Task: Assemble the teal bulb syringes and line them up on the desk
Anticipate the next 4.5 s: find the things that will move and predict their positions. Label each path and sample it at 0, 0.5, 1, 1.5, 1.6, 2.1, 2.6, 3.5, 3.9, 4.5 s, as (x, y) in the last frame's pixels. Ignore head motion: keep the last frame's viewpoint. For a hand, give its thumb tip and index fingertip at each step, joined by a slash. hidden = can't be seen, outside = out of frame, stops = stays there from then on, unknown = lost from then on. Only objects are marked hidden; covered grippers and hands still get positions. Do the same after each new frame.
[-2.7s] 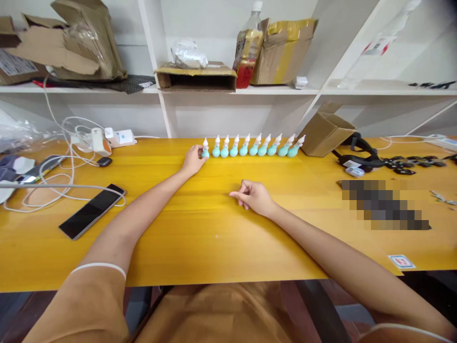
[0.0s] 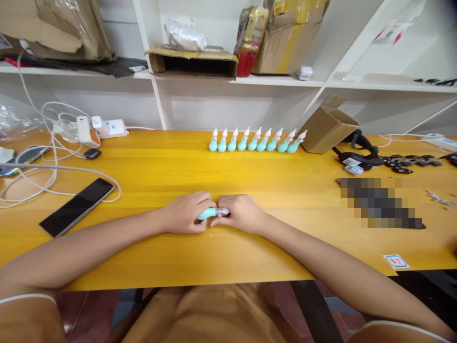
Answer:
teal bulb syringe: (211, 212) (211, 214) (210, 212) (206, 203) (203, 199) (205, 200) (208, 210) (209, 217) (209, 213) (207, 213)
white syringe nozzle tip: (225, 212) (226, 212) (226, 211) (224, 200) (221, 193) (223, 195) (226, 209) (227, 216) stops
left hand: (205, 220)/(213, 213) (205, 222)/(213, 215) (205, 221)/(213, 215) (200, 211)/(207, 206) (198, 207)/(206, 201) (198, 209)/(209, 202) (201, 218)/(212, 211) (202, 225)/(210, 220) (215, 223)/(213, 216) (222, 223)/(219, 215)
right hand: (209, 223)/(223, 215) (210, 222)/(223, 217) (212, 221)/(221, 217) (220, 229)/(230, 222) (223, 225)/(231, 224) (225, 231)/(242, 240) (225, 222)/(230, 220) (214, 225)/(222, 221) (223, 219)/(229, 224) (215, 226)/(228, 218)

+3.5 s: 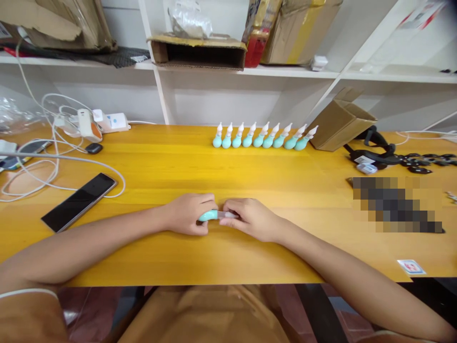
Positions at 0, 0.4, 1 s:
left hand: (204, 223)/(213, 217) (217, 221)/(216, 214) (225, 221)/(222, 213)
right hand: (217, 223)/(225, 220) (226, 218)/(232, 222) (218, 225)/(232, 216)

